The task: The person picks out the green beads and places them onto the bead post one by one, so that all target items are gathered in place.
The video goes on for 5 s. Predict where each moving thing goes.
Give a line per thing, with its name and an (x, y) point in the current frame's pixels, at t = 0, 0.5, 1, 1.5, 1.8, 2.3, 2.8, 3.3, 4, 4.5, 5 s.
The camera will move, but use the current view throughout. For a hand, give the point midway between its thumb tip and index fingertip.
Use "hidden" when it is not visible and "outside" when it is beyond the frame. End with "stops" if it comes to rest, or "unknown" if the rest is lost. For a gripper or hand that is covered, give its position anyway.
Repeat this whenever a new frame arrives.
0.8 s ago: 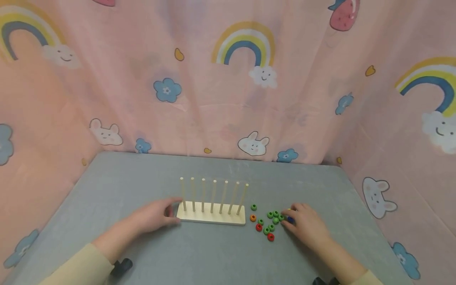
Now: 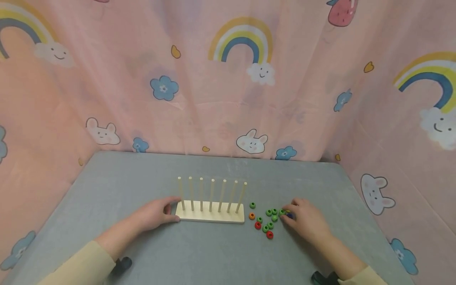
green bead: (282, 212) (276, 203) (256, 184) (247, 182) (245, 182) (242, 192) (237, 210) stops
right hand: (288, 215) (281, 205) (261, 187) (253, 183) (251, 185) (248, 195) (244, 212) (244, 212) (266, 221) (280, 226) (275, 227)

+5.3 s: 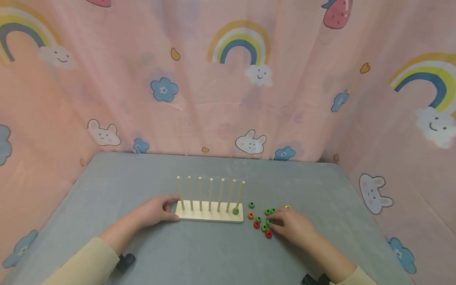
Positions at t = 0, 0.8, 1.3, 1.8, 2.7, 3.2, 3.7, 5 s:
green bead: (269, 222) (263, 205) (252, 186) (246, 181) (240, 195) (236, 208) stops
right hand: (274, 225) (268, 206) (256, 187) (250, 182) (245, 198) (241, 209) (246, 207) (280, 217)

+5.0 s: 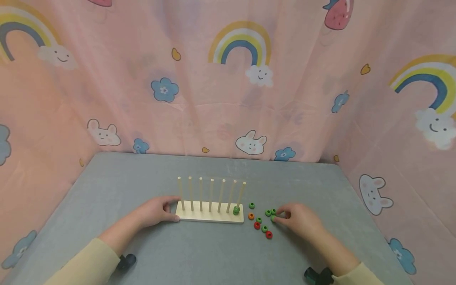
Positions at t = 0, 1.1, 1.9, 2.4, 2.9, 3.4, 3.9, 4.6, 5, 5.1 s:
green bead: (274, 218) (275, 216) (264, 193) (251, 185) (249, 183) (244, 183) (241, 194) (237, 207) stops
right hand: (280, 218) (280, 216) (270, 194) (257, 186) (254, 184) (249, 184) (246, 196) (243, 210) (245, 207) (247, 205)

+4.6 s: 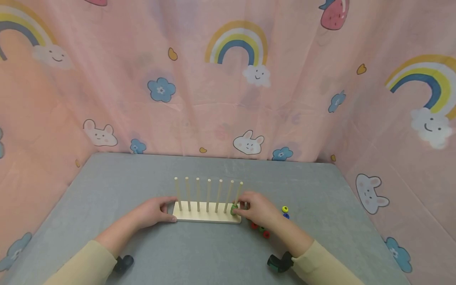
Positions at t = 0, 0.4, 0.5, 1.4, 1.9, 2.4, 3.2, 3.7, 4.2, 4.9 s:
green bead: (270, 213) (270, 213) (270, 213) (270, 213) (271, 211) (271, 209) (266, 192) (251, 183) (244, 181) (239, 188)
right hand: (240, 210) (242, 207) (244, 205) (276, 208) (276, 213) (277, 210) (271, 193) (257, 183) (251, 183) (245, 190)

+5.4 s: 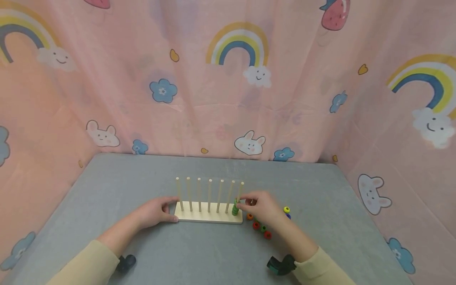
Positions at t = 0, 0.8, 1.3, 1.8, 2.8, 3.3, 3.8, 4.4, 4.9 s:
green bead: (266, 213) (266, 213) (266, 213) (266, 212) (266, 204) (256, 188) (248, 181) (242, 183) (240, 191)
right hand: (243, 204) (249, 205) (270, 210) (271, 213) (270, 204) (261, 189) (253, 182) (247, 183) (245, 192)

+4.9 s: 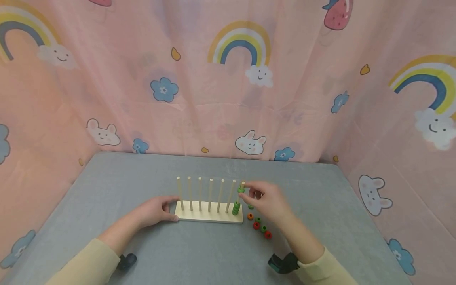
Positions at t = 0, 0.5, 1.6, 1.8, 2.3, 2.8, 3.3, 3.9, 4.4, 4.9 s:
green bead: (241, 191) (238, 202) stops
green bead: (264, 229) (264, 229) (264, 229) (264, 229) (264, 227) (264, 225) (263, 217) (259, 195) (250, 183) (246, 182)
right hand: (246, 192) (243, 203) (267, 220) (270, 224) (268, 229) (268, 227) (267, 218) (264, 197) (256, 184) (252, 183)

